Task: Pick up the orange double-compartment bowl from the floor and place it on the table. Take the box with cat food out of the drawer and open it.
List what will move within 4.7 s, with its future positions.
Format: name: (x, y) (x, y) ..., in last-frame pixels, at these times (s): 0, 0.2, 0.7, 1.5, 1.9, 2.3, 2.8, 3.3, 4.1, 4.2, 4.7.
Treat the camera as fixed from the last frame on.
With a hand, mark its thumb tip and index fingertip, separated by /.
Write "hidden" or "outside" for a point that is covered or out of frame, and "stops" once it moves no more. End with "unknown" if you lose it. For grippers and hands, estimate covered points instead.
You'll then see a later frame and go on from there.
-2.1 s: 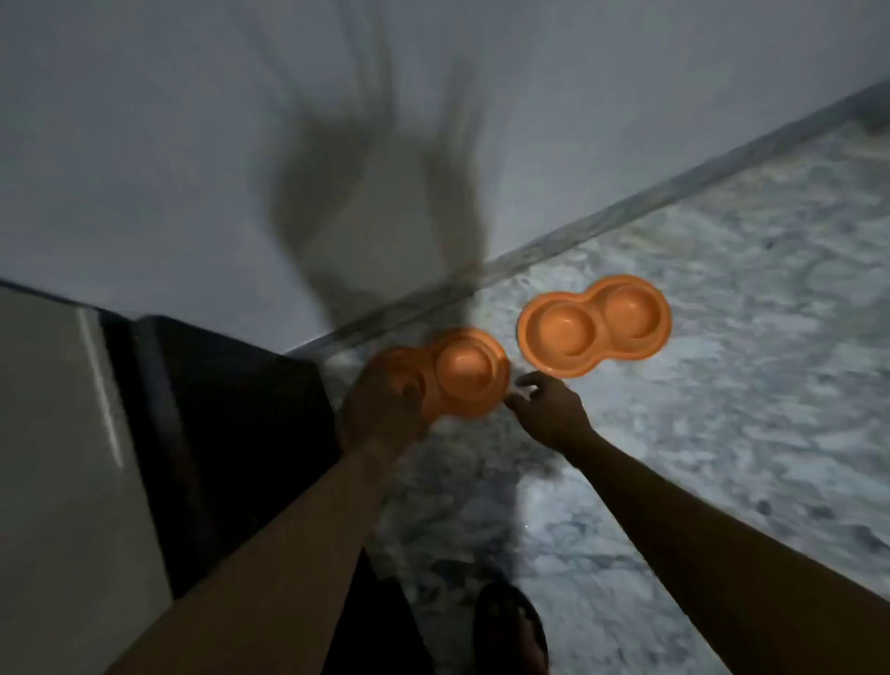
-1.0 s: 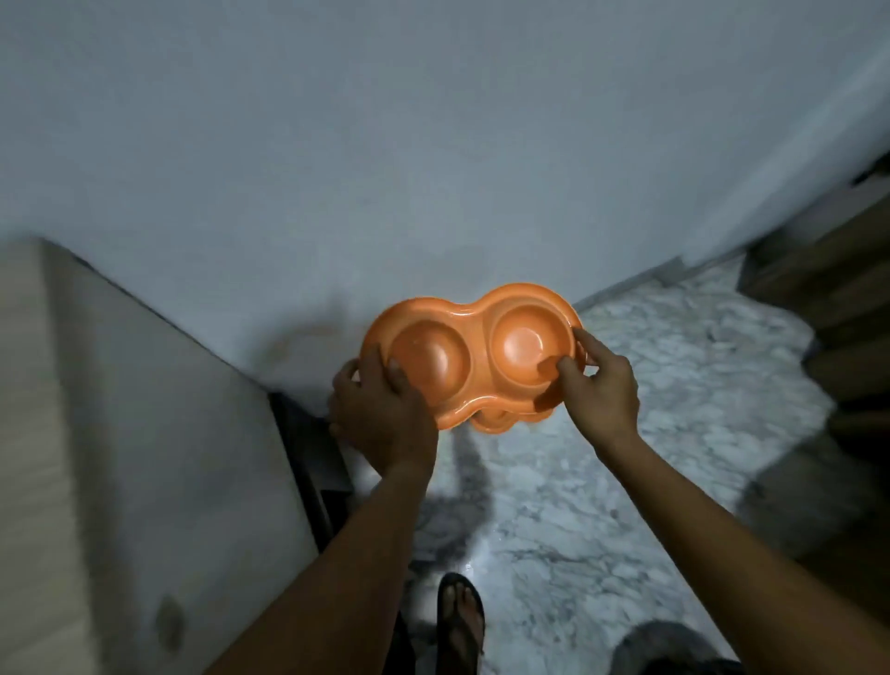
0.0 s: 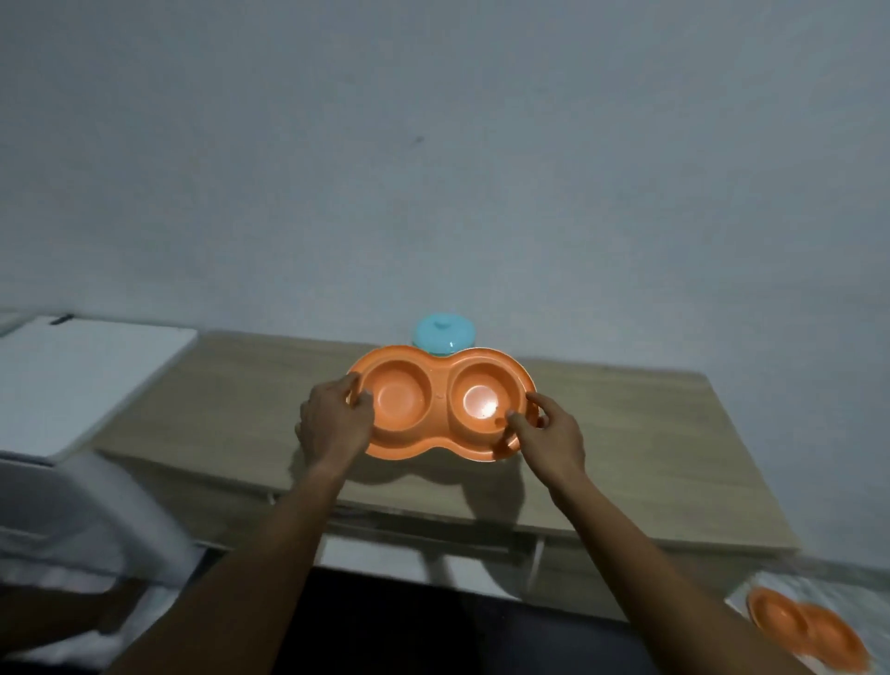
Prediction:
orange double pet bowl: (441, 402) (392, 417) (387, 437) stops
clear plastic cat food box: hidden hidden hidden hidden (329, 516) (318, 524) (225, 550) (227, 410) (281, 366) stops
clear lid with blue seal: hidden hidden hidden hidden (377, 503) (368, 512) (320, 506) (309, 408) (349, 390) stops
left hand: (367, 390)/(357, 374) (320, 410)/(313, 391) (322, 420)/(324, 409) (296, 536)/(294, 520) (314, 513)/(313, 520) (308, 522)/(311, 526) (218, 512)/(208, 531) (229, 399)/(233, 399) (281, 361)/(290, 362) (280, 360)/(287, 364) (312, 343)/(305, 358)
right hand: (506, 408)/(525, 391) (447, 418)/(470, 406) (434, 435)/(452, 433) (344, 546)/(355, 537) (381, 516)/(369, 518) (367, 524)/(361, 522) (298, 533)/(291, 544) (287, 399)/(291, 410) (332, 366)/(333, 371) (329, 363)/(336, 372) (297, 370)/(295, 381)

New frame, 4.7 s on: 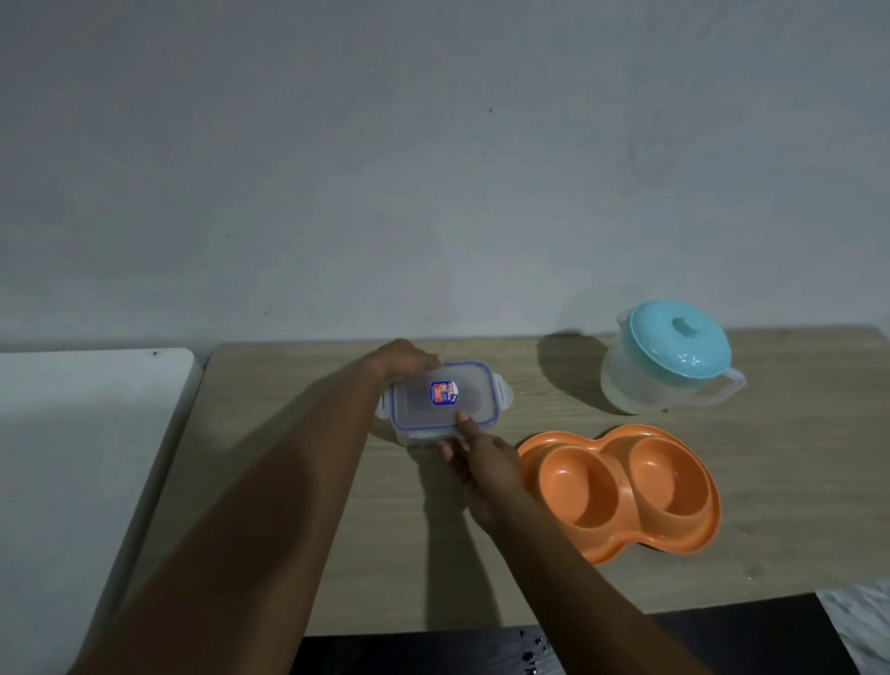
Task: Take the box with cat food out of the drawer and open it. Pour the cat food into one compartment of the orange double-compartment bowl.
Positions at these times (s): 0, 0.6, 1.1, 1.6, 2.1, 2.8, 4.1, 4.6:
clear plastic cat food box: (444, 413) (443, 412) (443, 412) (443, 412) (438, 405) (673, 463) (692, 479) (694, 479)
clear lid with blue seal: (444, 395) (444, 393) (446, 461) (433, 518) stops
left hand: (447, 358)/(428, 377) (452, 359)/(431, 366) (434, 468)/(432, 446) (441, 570)/(430, 532) (401, 407)/(407, 413) (605, 488)/(608, 503) (625, 559)/(564, 464) (616, 553)/(563, 466)
right hand: (455, 413)/(450, 427) (452, 408)/(455, 432) (510, 443)/(491, 455) (470, 498)/(473, 478) (484, 386)/(479, 412) (730, 476)/(734, 428) (694, 477)/(724, 409) (685, 475)/(714, 405)

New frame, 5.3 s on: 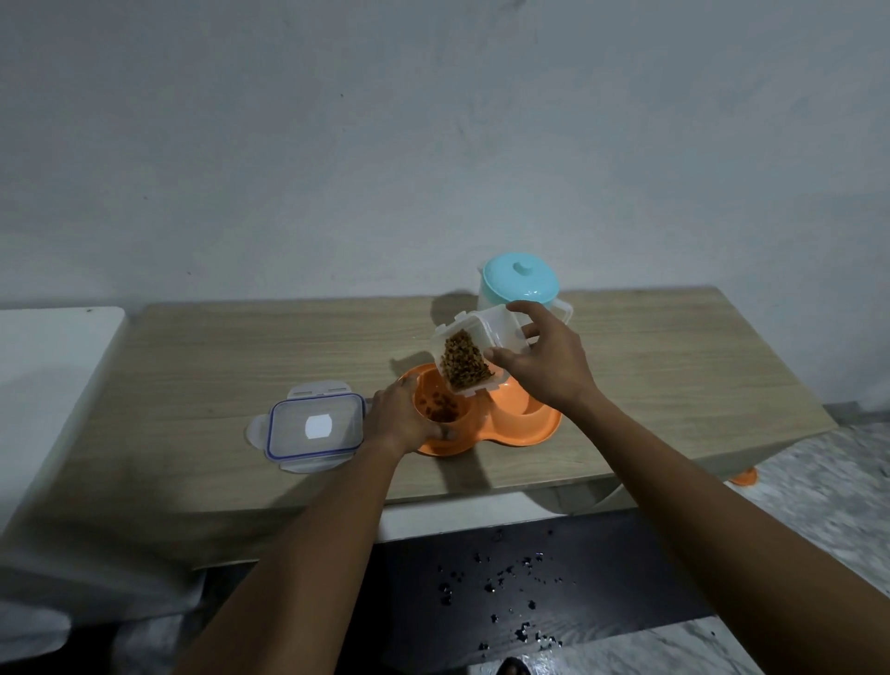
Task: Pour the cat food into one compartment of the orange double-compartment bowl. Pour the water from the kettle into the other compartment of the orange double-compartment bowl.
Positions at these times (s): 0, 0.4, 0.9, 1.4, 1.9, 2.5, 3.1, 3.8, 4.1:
clear plastic cat food box: (481, 351) (479, 349) (486, 349) (441, 325) (404, 326) stops
clear jug with turquoise lid: (519, 288) (519, 288) (519, 288) (519, 288) (519, 288) (519, 288) (529, 305) (596, 325) (614, 339)
left hand: (459, 435)/(427, 378) (460, 435)/(430, 378) (460, 434)/(431, 377) (462, 432)/(429, 372) (451, 429)/(422, 371) (478, 423)/(434, 364) (475, 423)/(432, 358) stops
right hand: (483, 350)/(509, 304) (481, 349)/(505, 303) (490, 349)/(516, 306) (475, 323)/(483, 322) (436, 315)/(437, 329) (556, 282)/(566, 286) (548, 287)/(547, 308) (613, 284)/(605, 302) (601, 298)/(656, 319)

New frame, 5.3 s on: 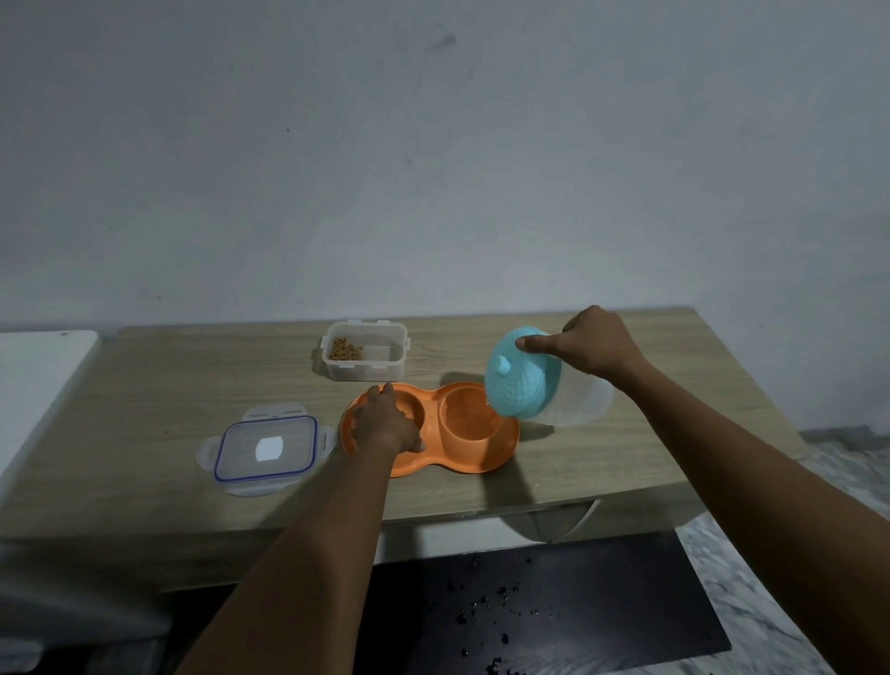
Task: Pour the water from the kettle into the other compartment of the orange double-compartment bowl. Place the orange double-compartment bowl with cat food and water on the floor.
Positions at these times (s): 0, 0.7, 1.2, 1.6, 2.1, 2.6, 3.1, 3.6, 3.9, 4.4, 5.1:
orange double pet bowl: (431, 427) (431, 427) (431, 427) (431, 427) (431, 427) (431, 427) (431, 428) (463, 419) (572, 411) outside outside
clear jug with turquoise lid: (548, 377) (551, 376) (553, 377) (556, 385) (487, 328) (467, 322) stops
left hand: (422, 448)/(383, 382) (423, 447)/(383, 383) (424, 447)/(383, 382) (424, 447)/(382, 382) (425, 449)/(382, 381) (423, 446)/(381, 382) (364, 412)/(350, 424) (391, 394)/(390, 392) (503, 380)/(496, 379) outside outside
right hand: (518, 342)/(575, 355) (522, 340)/(576, 354) (529, 338)/(586, 354) (562, 342)/(589, 376) (518, 293)/(525, 321) (510, 296)/(509, 321) (502, 418)/(504, 431) (537, 421)/(547, 423) (663, 426)/(663, 425) outside outside

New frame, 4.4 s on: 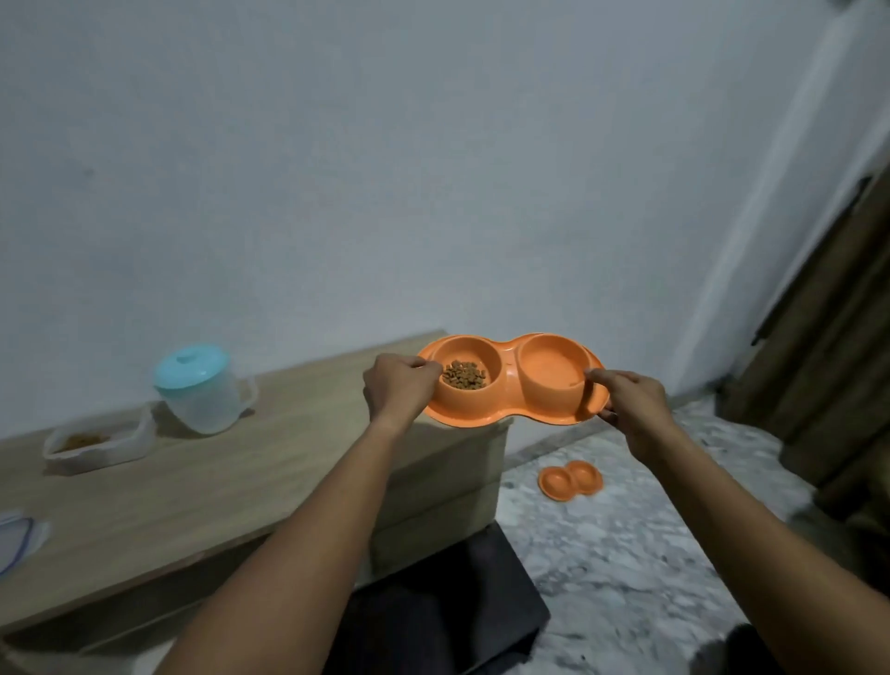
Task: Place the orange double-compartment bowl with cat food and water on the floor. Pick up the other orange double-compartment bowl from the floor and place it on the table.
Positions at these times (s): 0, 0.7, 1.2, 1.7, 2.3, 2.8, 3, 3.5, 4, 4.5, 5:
orange double pet bowl: (510, 380) (643, 386) (559, 451) (520, 506) (521, 508) (521, 508) (521, 508) (521, 508) (521, 508) (521, 508) hidden
orange double pet bowl: (570, 480) (570, 480) (570, 480) (570, 480) (570, 480) (583, 480) (591, 465) (626, 372) (603, 338) (383, 407) (205, 463)
left hand: (437, 362)/(437, 368) (595, 374)/(584, 373) (533, 453)/(530, 452) (500, 513)/(493, 508) (547, 487)/(533, 480) (563, 488)/(557, 486) (572, 470)/(563, 468) (597, 372)/(582, 366) (561, 342)/(538, 327) (314, 437)/(285, 417) (105, 505)/(79, 484)
right hand: (586, 371)/(592, 377) (699, 390)/(700, 388) (587, 447)/(588, 444) (543, 498)/(547, 500) (568, 478)/(573, 480) (605, 480)/(611, 483) (617, 466)/(620, 467) (665, 379)/(668, 377) (655, 328)/(658, 325) (454, 378)/(459, 367) (274, 434)/(298, 418)

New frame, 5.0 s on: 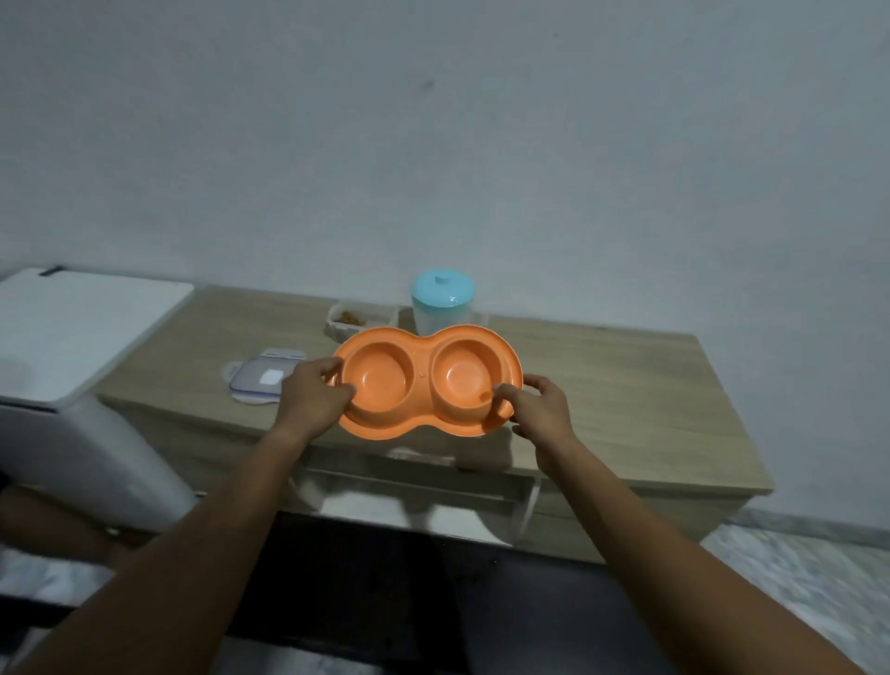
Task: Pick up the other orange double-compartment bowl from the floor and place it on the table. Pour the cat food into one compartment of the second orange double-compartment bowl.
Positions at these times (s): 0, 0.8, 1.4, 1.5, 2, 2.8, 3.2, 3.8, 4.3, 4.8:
orange double pet bowl: (424, 381) (399, 396) stops
clear plastic cat food box: (362, 320) (362, 320) (362, 320) (364, 324) (375, 322) (406, 333) (406, 336) (399, 341) stops
right hand: (491, 384)/(512, 375) (449, 391)/(465, 397) (376, 331)/(393, 338) (371, 314)/(385, 332) (384, 313)/(388, 328) (392, 332)/(408, 324) (384, 333)/(420, 316) (377, 338)/(415, 320) stops

